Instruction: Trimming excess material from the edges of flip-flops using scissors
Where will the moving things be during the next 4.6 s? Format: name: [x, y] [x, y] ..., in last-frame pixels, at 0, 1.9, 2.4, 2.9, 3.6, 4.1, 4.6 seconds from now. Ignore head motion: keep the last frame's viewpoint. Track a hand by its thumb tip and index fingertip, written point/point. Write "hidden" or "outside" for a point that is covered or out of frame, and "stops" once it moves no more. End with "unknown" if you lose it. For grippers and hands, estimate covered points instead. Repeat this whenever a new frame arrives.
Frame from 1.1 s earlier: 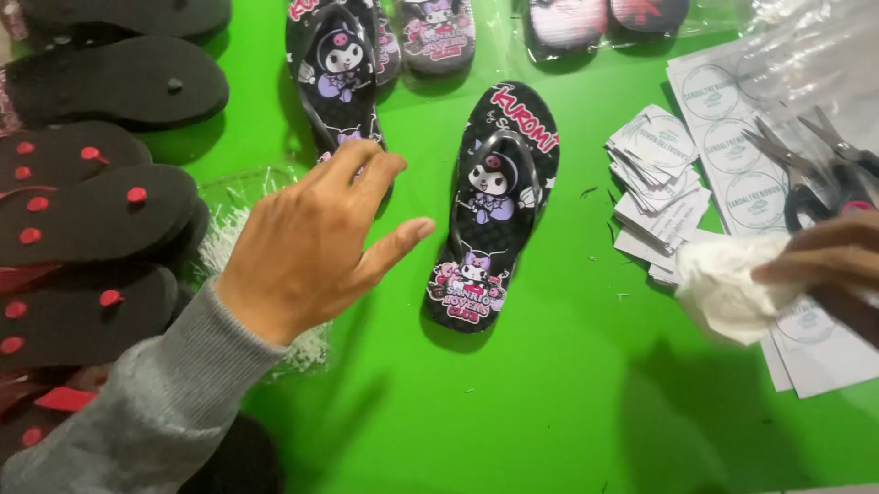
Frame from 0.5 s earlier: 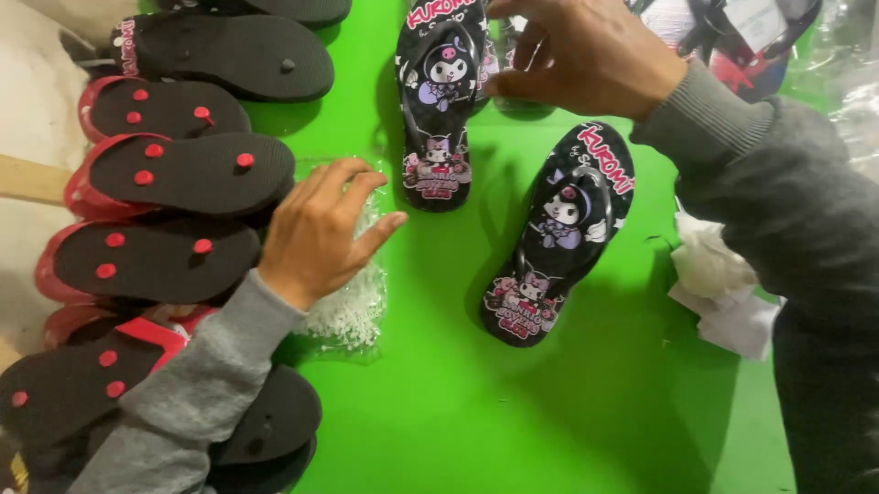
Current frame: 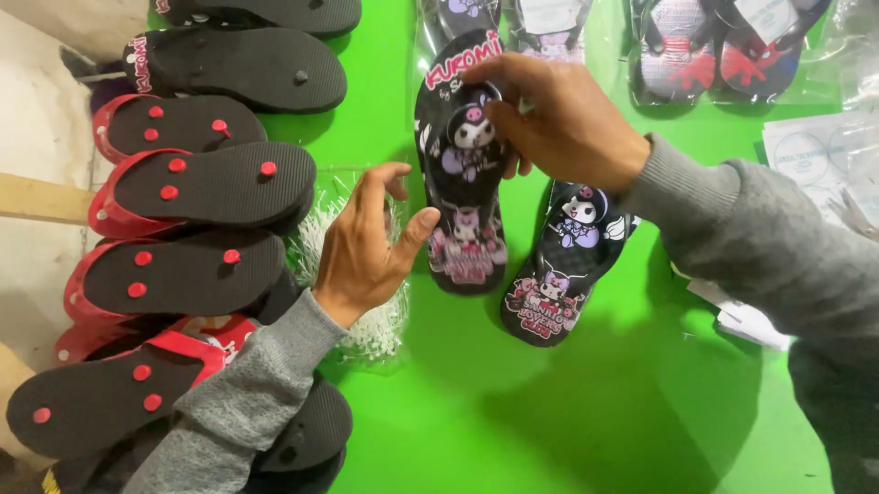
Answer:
black Kuromi flip-flop: [463, 158] [452, 211] [458, 212] [472, 213] [462, 211] [478, 217] [587, 283]
black Kuromi flip-flop: [574, 244] [574, 244] [574, 244] [574, 244] [642, 149] stops
scissors with black and red handles: hidden hidden hidden hidden [711, 73] [616, 246] [697, 250]
left hand: [431, 220]/[404, 175] [406, 199]/[404, 157] [428, 217]/[403, 159] [449, 242]/[410, 168] [423, 222]/[405, 170] [449, 245]/[426, 177] [484, 312]/[508, 281]
right hand: [494, 109]/[468, 83] [794, 281]/[804, 244] unknown

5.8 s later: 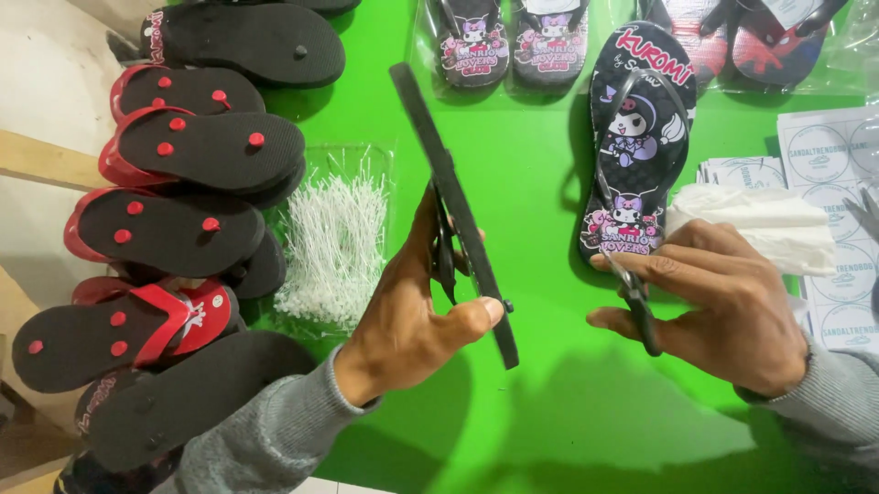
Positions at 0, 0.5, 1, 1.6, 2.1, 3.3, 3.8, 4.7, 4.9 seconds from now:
black Kuromi flip-flop: [453, 213] [524, 159] [553, 183] [535, 205] [500, 185] [465, 151] [470, 157] [479, 162] [482, 163]
scissors with black and red handles: [633, 292] [699, 241] [743, 231] [651, 258] [662, 262] [613, 259] stops
left hand: [496, 304]/[459, 184] [489, 257]/[496, 118] [493, 251]/[540, 132] [494, 252]/[528, 148] [501, 219]/[466, 114] [465, 194]/[463, 131] [467, 197]/[468, 137] [489, 198]/[473, 144] [490, 201]/[474, 140]
right hand: [601, 326]/[609, 255] [663, 262]/[682, 196] [700, 250]/[740, 182] [652, 244]/[654, 220] [613, 265]/[637, 236] [636, 285]/[615, 220] [642, 266]/[613, 224] [591, 267]/[605, 222] [591, 270]/[607, 218]

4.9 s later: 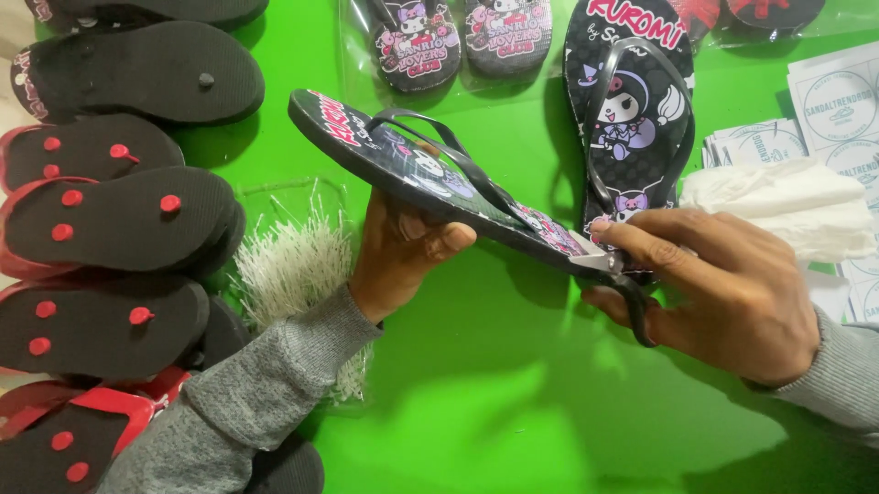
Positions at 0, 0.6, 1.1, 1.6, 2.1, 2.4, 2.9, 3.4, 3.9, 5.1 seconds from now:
black Kuromi flip-flop: [446, 185] [495, 146] [495, 146] [481, 141] [516, 133] [427, 163] [409, 167] [407, 172] [410, 178] [424, 176]
scissors with black and red handles: [618, 272] [641, 254] [675, 234] [544, 274] [778, 191] [620, 272] [589, 253] [581, 265] [580, 259] [590, 265]
left hand: [463, 232]/[432, 156] [471, 199]/[450, 201] [480, 206]/[466, 210] [478, 208]/[455, 235] [506, 251]/[497, 177] [475, 218]/[453, 156] [479, 218]/[451, 166] [477, 224]/[475, 181] [489, 238]/[490, 192] [485, 236]/[446, 169]
right hand: [593, 289]/[603, 230] [629, 256]/[634, 199] [643, 245]/[641, 191] [562, 283]/[535, 238] [690, 231]/[724, 160] [569, 275]/[582, 244] [574, 298]/[567, 218] [579, 294]/[565, 231] [573, 300]/[564, 224] [570, 291]/[566, 239]

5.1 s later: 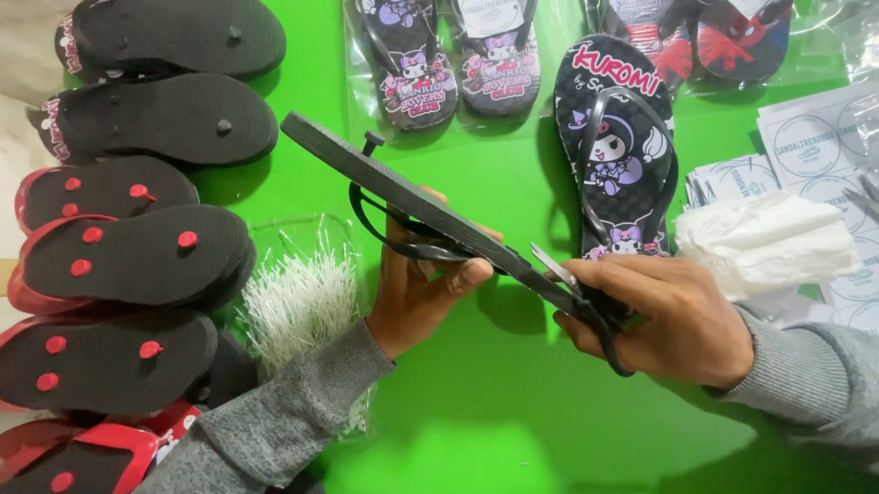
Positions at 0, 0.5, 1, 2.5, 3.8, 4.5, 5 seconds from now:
black Kuromi flip-flop: [426, 213] [442, 192] [443, 180] [436, 163] [413, 159] [409, 160] [424, 178]
scissors with black and red handles: [584, 295] [583, 284] hidden [567, 286] [558, 288] [564, 280] [573, 289]
left hand: [483, 270]/[446, 207] [462, 238]/[429, 178] [462, 215]/[413, 160] [481, 273]/[423, 174] [477, 259]/[408, 170] [495, 276]/[408, 170] [517, 303]/[476, 213]

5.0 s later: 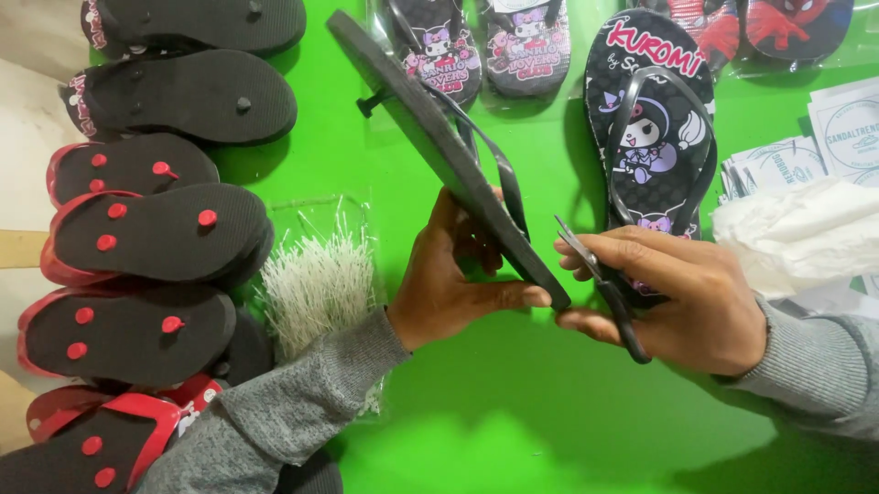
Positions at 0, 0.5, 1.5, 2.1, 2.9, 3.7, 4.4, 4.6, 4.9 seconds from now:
black Kuromi flip-flop: [446, 158] [480, 133] [497, 135] [495, 128] [498, 116] [500, 225] [478, 257] [480, 263] [467, 252]
scissors with black and red handles: [599, 279] [642, 225] [649, 221] [650, 217] [652, 210] [651, 268] [651, 293] [669, 327] [644, 349]
left hand: [539, 290]/[498, 196] [507, 244]/[515, 217] [496, 246]/[515, 245] [505, 255]/[514, 251] [507, 254]/[524, 228] [547, 401]/[514, 265] [512, 357]/[505, 252] [530, 364]/[495, 252] [551, 344]/[485, 259]
right hand: [567, 325]/[572, 242] [603, 264]/[591, 215] [611, 259]/[608, 214] [613, 256]/[609, 213] [617, 243]/[615, 205] [629, 304]/[610, 275] [616, 333]/[603, 295] [625, 376]/[612, 306] [595, 384]/[601, 316]

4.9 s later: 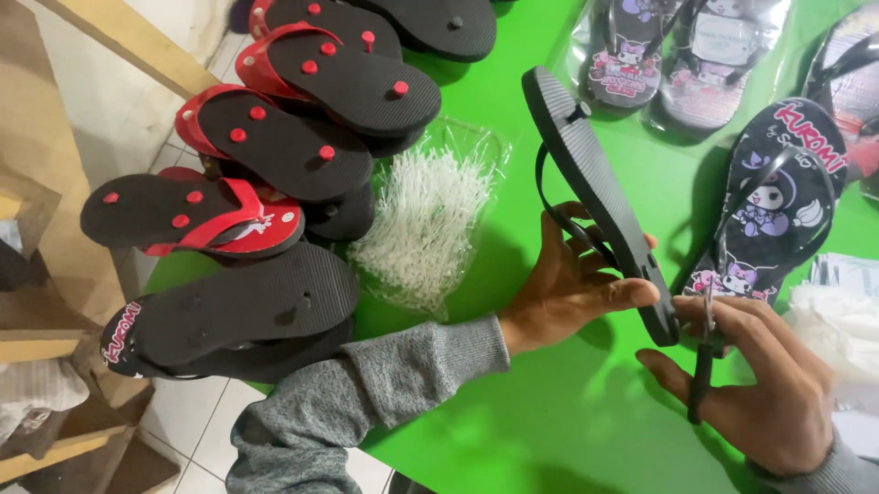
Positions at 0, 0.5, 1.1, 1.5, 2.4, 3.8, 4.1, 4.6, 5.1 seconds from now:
black Kuromi flip-flop: [600, 203] [608, 193] [586, 171] [584, 171] [577, 171] [577, 187] [580, 186] [589, 191] [606, 188]
scissors with black and red handles: [706, 346] [724, 334] [702, 316] [703, 316] [704, 320] [712, 332] [711, 330] stops
left hand: [642, 298]/[601, 222] [646, 294]/[653, 223] [641, 276]/[632, 197] [645, 279]/[632, 198] [649, 284]/[631, 197] [650, 300]/[638, 215] [655, 303]/[645, 218] [668, 310]/[659, 233] [673, 314]/[661, 226]
right hand: [641, 363]/[682, 305] [664, 336]/[708, 286] [666, 354]/[699, 275] [662, 357]/[699, 275] [674, 361]/[699, 285] [683, 353]/[698, 288] [667, 361]/[702, 283] [678, 349]/[699, 283] [665, 354]/[697, 282]

